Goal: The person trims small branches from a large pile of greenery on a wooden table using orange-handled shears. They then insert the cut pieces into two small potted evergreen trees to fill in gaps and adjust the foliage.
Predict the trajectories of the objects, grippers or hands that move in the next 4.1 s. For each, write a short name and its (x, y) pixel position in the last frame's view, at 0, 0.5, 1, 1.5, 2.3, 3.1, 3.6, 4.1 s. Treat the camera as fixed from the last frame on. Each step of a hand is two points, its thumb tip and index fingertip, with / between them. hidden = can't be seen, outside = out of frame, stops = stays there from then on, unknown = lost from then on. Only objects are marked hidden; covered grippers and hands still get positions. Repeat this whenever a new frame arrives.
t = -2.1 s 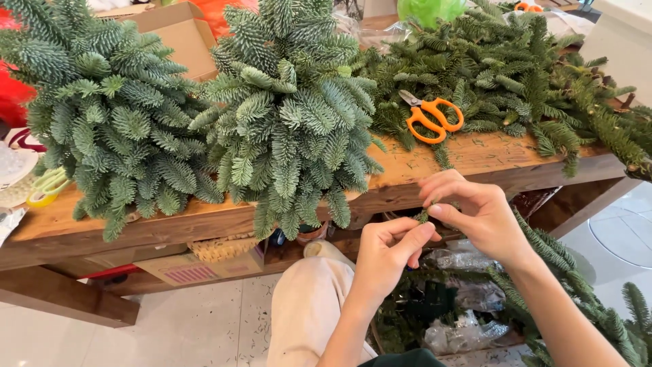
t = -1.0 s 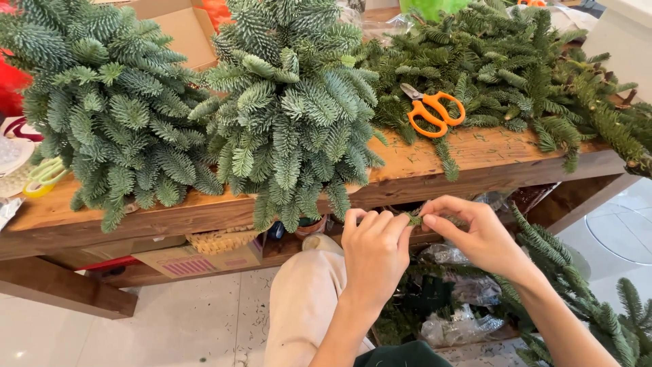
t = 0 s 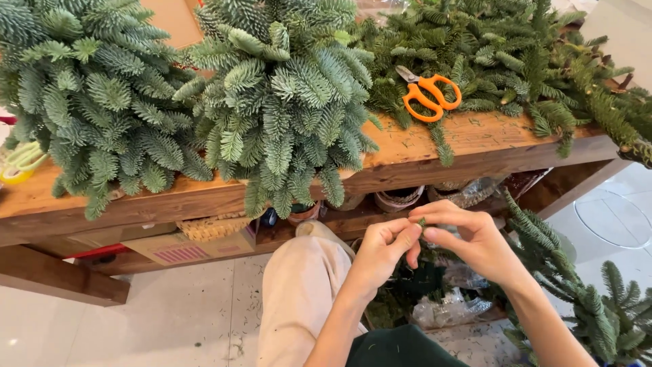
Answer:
small green fir sprig: (420, 223) (413, 234) (414, 240) (414, 233) (427, 239) (398, 212) (437, 128) (361, 46)
left hand: (421, 224)/(429, 242) (411, 236)/(406, 264) (408, 233)/(419, 257) (408, 231)/(416, 254) (424, 233)/(426, 258) (398, 192)/(419, 194) (326, 217)/(329, 206) (236, 263)/(245, 255)
right hand: (426, 232)/(412, 221) (471, 187)/(463, 190) (421, 236)/(411, 227) (459, 182)/(447, 183) (431, 231)/(428, 235) (425, 194)/(406, 179) (439, 93)/(419, 112) (348, 29)/(350, 40)

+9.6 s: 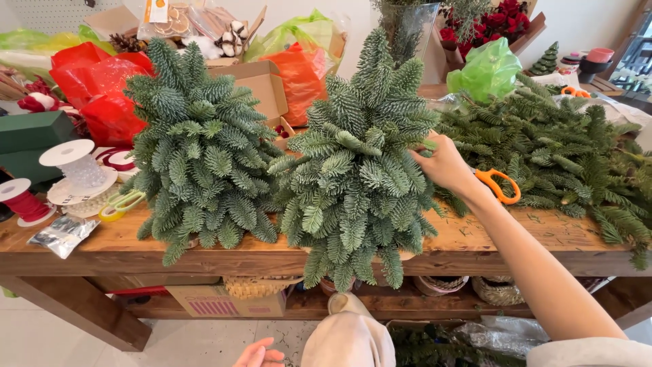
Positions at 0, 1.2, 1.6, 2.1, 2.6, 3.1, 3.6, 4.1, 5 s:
small green fir sprig: (423, 146) (432, 141) (453, 129) (368, 231) (346, 204) (349, 197) (351, 169) (348, 162) (346, 165)
left hand: (262, 347)/(274, 339) (291, 296)/(302, 289) (283, 306)/(295, 298) (366, 260)/(353, 228) (312, 254)/(319, 241) (309, 233)/(312, 219) (358, 182)/(357, 174) (361, 176)/(353, 164) (350, 173)/(344, 154)
right hand: (408, 150)/(420, 166) (428, 142)/(423, 126) (449, 119)/(446, 136) (365, 207)/(368, 230) (350, 169)/(355, 195) (355, 165)/(357, 183) (410, 163)/(388, 177) (356, 334)/(338, 355) (357, 344)/(340, 355)

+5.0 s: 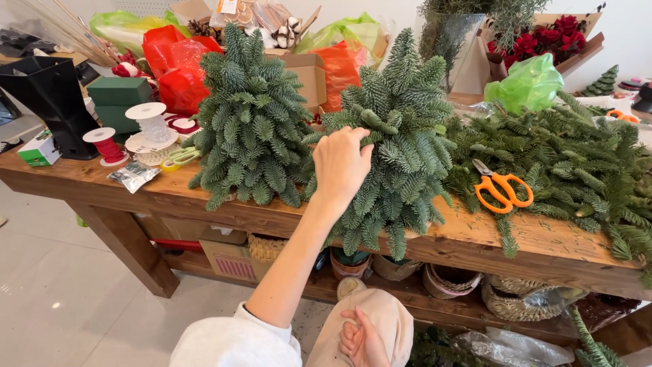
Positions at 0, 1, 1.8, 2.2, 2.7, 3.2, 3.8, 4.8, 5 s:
small green fir sprig: (369, 138) (378, 136) (374, 147) (372, 149) (364, 167) (359, 157) (357, 161) (389, 276) (381, 275)
left hand: (371, 145)/(369, 129) (377, 148)/(378, 122) (331, 177)/(331, 166) (380, 159)/(383, 149) (373, 180)/(370, 178) (360, 166)/(363, 163) (347, 190)/(352, 181) (377, 285)/(372, 286) (371, 286)/(366, 286)
right hand: (357, 306)/(341, 312) (353, 308)/(339, 311) (354, 310)/(339, 312) (355, 311)/(341, 313) (353, 311)/(340, 313) (352, 313)/(340, 317) (463, 252)/(446, 250) (461, 172)/(457, 164) (477, 153)/(474, 155)

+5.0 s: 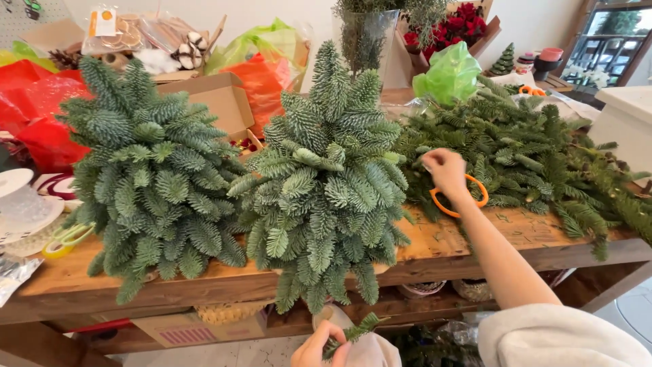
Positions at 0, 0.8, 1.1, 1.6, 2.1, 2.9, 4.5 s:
orange-handled shears: (457, 194) (457, 194) (457, 194) (457, 198) (510, 181) (558, 206) (480, 185)
small potted fir tree: (323, 181) (323, 181) (323, 181) (323, 181) (312, 182) (320, 187) (351, 183)
small green fir sprig: (357, 330) (405, 212) (405, 217) (424, 226) (424, 226) (424, 226) hidden
left hand: (348, 346)/(342, 349) (432, 231)/(436, 222) (432, 241)/(425, 228) (429, 291)/(430, 283) (247, 261)/(241, 257) (262, 253)/(253, 255) (283, 200)/(285, 182)
right hand: (423, 157)/(421, 160) (490, 129)/(483, 129) (430, 213)/(421, 209) (453, 206)/(467, 185) (500, 193)/(521, 172) (550, 208)/(554, 203) (466, 185)/(473, 173)

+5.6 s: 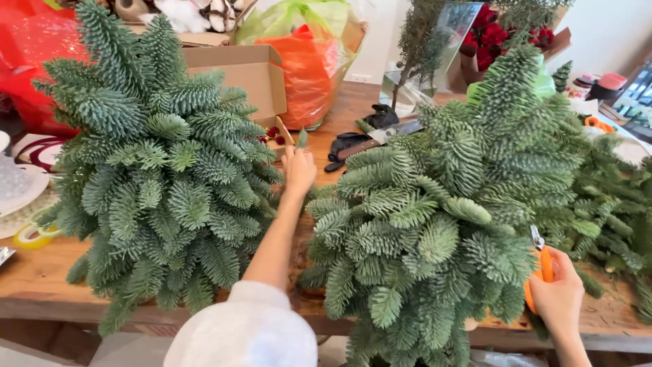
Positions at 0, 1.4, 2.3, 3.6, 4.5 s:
orange-handled shears: (540, 267) outside outside outside outside
short blue-green fir tip: (303, 140) outside outside outside outside
left hand: (308, 155)/(310, 156) outside outside outside outside
right hand: (537, 280)/(538, 252) outside outside outside outside

